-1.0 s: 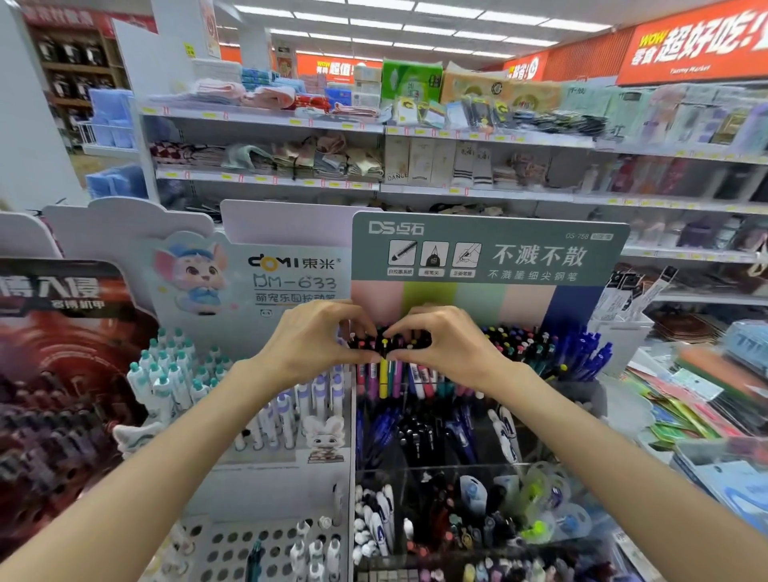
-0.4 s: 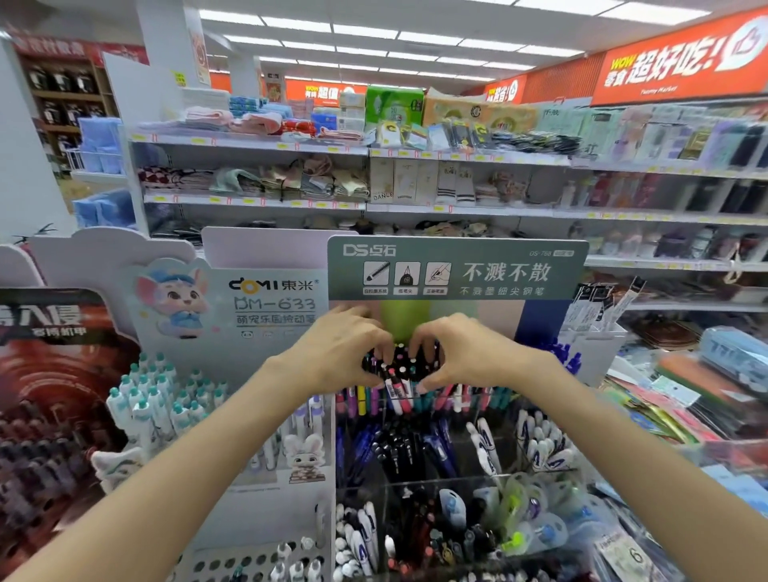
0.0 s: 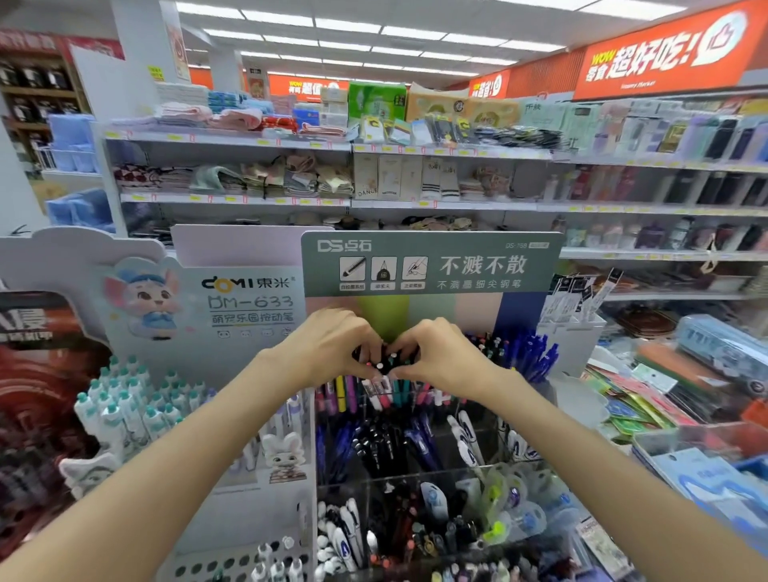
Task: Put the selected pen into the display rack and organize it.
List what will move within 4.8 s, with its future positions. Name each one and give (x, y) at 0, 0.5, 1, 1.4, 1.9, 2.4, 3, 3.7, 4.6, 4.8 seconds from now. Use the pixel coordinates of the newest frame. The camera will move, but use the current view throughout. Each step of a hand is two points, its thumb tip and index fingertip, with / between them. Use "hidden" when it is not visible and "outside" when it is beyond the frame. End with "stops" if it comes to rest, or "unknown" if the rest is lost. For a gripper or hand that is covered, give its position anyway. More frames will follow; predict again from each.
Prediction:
white pen: hidden hidden hidden hidden hidden hidden (439, 387) (428, 374) (434, 356) (433, 382)
left hand: (388, 376)/(381, 354) (393, 368)/(383, 335) (395, 361)/(385, 345) (395, 354)/(386, 343) (399, 358)/(386, 343) (436, 357)/(425, 334) (441, 370)/(419, 341) (427, 355)/(432, 335) (434, 323)/(440, 316) (435, 340)/(441, 338)
right hand: (385, 373)/(383, 350) (403, 373)/(394, 342) (396, 365)/(398, 351) (399, 362)/(396, 351) (401, 360)/(404, 350) (469, 355)/(458, 338) (449, 374)/(442, 348) (431, 366)/(436, 353) (438, 346)/(439, 332) (433, 371)/(438, 355)

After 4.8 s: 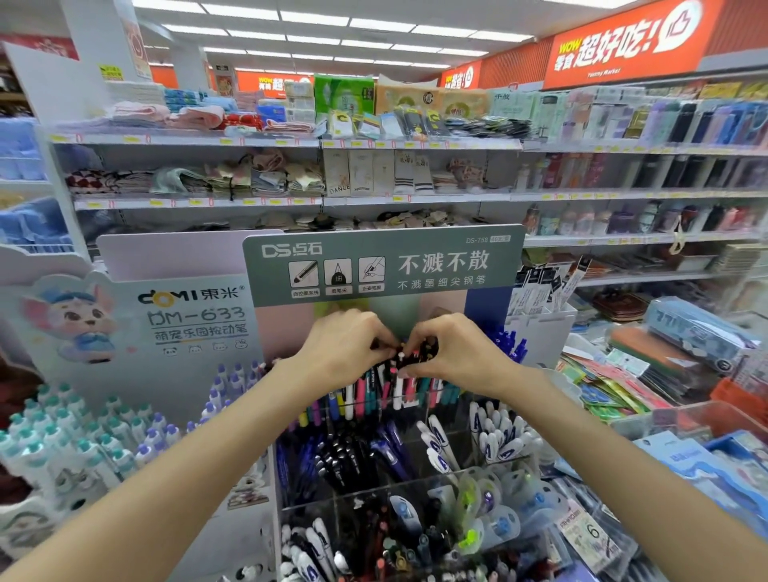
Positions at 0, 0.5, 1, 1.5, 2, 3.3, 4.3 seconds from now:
pink pen: (410, 389) (410, 389) (413, 370) (410, 382) (414, 387) hidden hidden
left hand: (397, 343)/(405, 340) (408, 374)/(398, 350) (402, 361)/(396, 338) (399, 360)/(391, 347) (407, 357)/(402, 335) (444, 357)/(439, 344) (478, 352)/(466, 320)
right hand: (396, 375)/(401, 358) (413, 375)/(412, 347) (419, 352)/(414, 339) (406, 371)/(402, 350) (409, 368)/(408, 352) (470, 365)/(470, 334) (496, 333)/(493, 314)

